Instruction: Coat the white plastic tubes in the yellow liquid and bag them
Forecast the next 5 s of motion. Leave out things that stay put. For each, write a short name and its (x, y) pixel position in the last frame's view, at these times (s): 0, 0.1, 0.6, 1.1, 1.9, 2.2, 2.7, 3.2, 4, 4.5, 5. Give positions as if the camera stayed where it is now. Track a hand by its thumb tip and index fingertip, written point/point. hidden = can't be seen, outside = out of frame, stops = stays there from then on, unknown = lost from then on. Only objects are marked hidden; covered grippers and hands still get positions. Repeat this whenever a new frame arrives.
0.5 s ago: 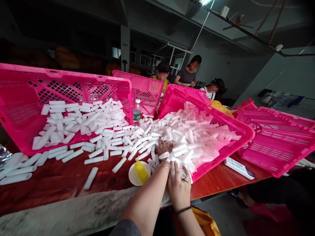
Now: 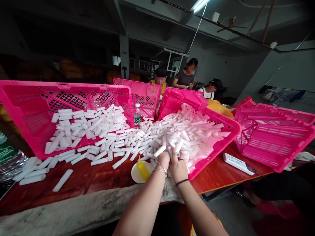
white cup with yellow block: (142, 172) (142, 172) (142, 172) (143, 172) (132, 178) (131, 178) (130, 180) (128, 181) (132, 182) stops
white plastic tube: hidden hidden hidden hidden hidden hidden (142, 174) (141, 176) (147, 167) (172, 173) (164, 165)
right hand: (173, 159)/(172, 148) (173, 156)/(170, 145) (161, 143)/(159, 139) (168, 176)/(159, 169) (148, 158)/(145, 152) (137, 164)/(137, 164) (145, 176)/(146, 178) (149, 178)/(150, 179) (152, 168)/(152, 170) (174, 180)/(174, 176) (168, 168)/(167, 167)

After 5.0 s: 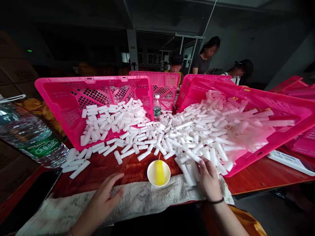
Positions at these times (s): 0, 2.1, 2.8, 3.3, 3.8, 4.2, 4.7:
white plastic tube: (195, 157) hidden hidden (189, 161) (188, 161) (176, 163) (183, 161)
left hand: (122, 187)/(123, 175) (135, 118)/(134, 119) (143, 111)/(140, 109) (138, 119)/(138, 120) (124, 131)/(128, 124) (131, 199)/(138, 189) (153, 193)/(149, 177)

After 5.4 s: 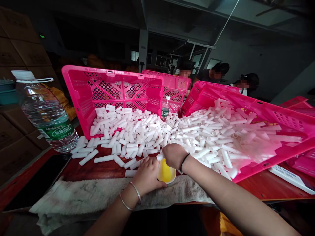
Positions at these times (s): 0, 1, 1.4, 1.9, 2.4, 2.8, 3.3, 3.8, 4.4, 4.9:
white plastic tube: (161, 157) (177, 155) (182, 180) (180, 186) (181, 179) (184, 172) (170, 177) (181, 165) (177, 152) (171, 163)
right hand: (168, 157)/(165, 156) (175, 159)/(174, 161) (185, 183)/(179, 178) (183, 187)/(179, 184) (180, 181)/(177, 181) (184, 176)/(182, 179) (176, 178)/(171, 177) (183, 169)/(176, 168) (176, 157)/(175, 153) (177, 168)/(172, 157)

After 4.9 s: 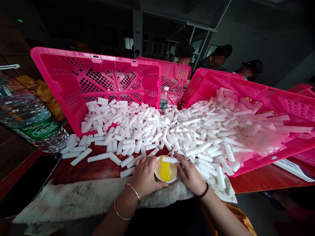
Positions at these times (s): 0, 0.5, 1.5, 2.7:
white plastic tube: (171, 160) (170, 161) (170, 162) (189, 176)
left hand: (166, 186)/(159, 165) (167, 186)/(159, 164) (166, 186)/(158, 165) (168, 179)/(169, 170)
right hand: (177, 164)/(172, 153) (175, 163)/(171, 159) (177, 165)/(172, 159) (196, 182)/(191, 175)

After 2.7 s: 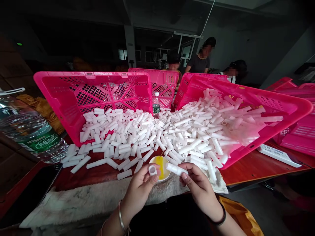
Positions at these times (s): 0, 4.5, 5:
orange woven bag: (239, 216) hidden (245, 234)

